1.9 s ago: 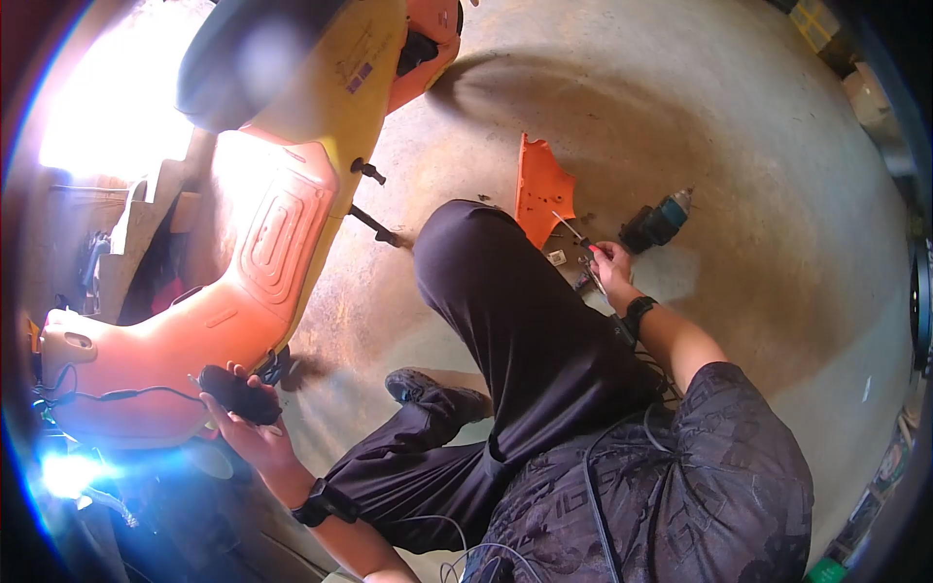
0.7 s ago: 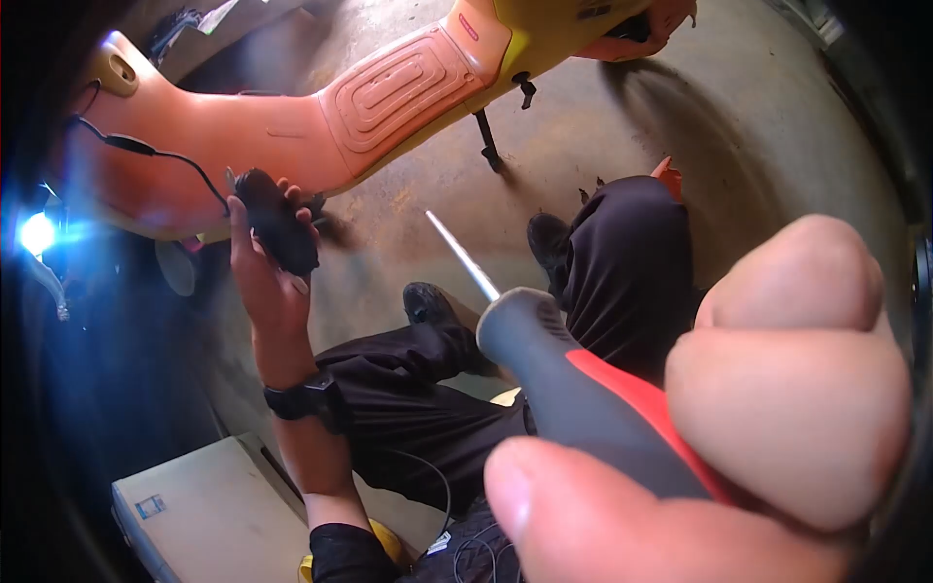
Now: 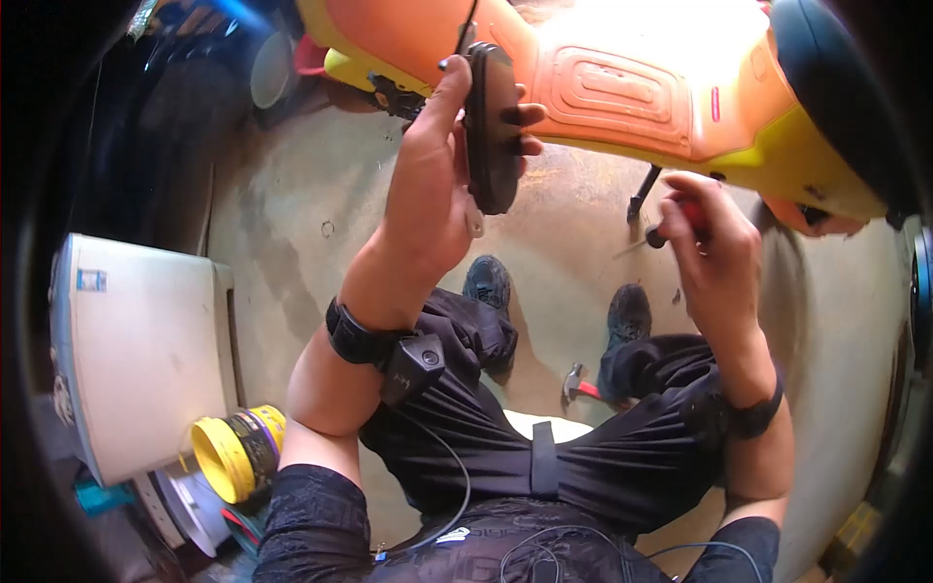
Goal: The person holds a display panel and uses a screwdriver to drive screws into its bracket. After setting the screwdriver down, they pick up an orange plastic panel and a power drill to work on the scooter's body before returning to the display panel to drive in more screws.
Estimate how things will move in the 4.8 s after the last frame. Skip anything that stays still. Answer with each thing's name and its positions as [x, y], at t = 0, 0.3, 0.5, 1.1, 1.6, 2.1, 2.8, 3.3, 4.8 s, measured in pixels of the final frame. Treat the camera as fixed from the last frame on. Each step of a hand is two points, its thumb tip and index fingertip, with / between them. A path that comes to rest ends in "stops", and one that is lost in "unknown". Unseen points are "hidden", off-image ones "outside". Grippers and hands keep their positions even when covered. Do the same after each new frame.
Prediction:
red and black screwdriver: [668, 229] [748, 152] [745, 202] [727, 213] [723, 210] [703, 205] [691, 218] [689, 220] [674, 211]
left hand: [445, 65]/[520, 91] [415, 66]/[515, 77] [423, 67]/[528, 81] [436, 73]/[532, 83] [436, 71]/[521, 84] [445, 68]/[513, 81] [455, 66]/[518, 81] [460, 67]/[519, 83] [441, 61]/[509, 84]
right hand: [672, 208]/[675, 182] [829, 199]/[811, 162] [844, 220]/[807, 175] [838, 240]/[810, 192] [834, 236]/[805, 192] [804, 208]/[767, 179] [748, 217]/[746, 207] [738, 234]/[743, 206] [748, 229]/[749, 192]

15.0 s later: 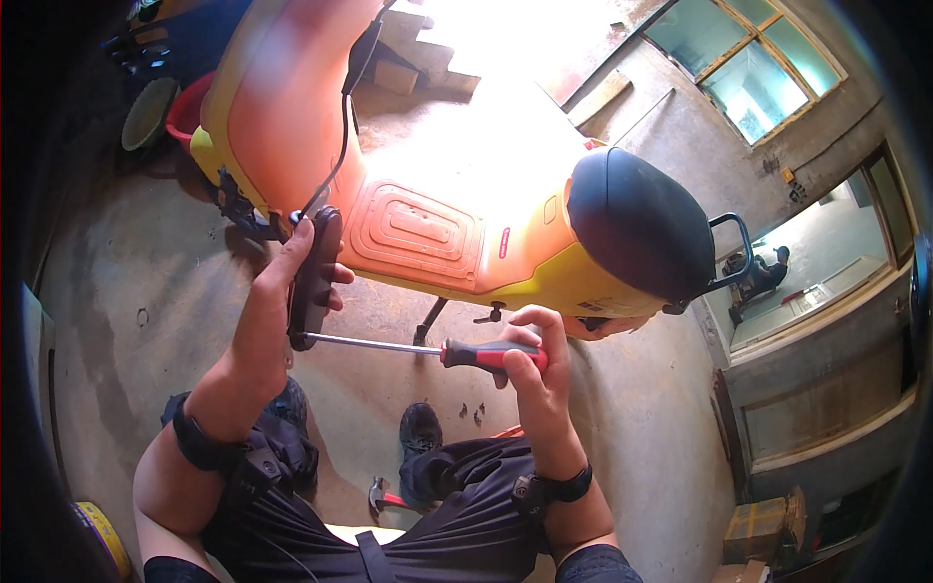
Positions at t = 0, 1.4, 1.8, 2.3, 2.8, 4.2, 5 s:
right hand: [505, 348]/[509, 319] [528, 348]/[512, 322] [499, 355]/[516, 317] [516, 341]/[508, 319] [510, 341]/[511, 319] [508, 350]/[511, 325] [507, 349]/[517, 320]

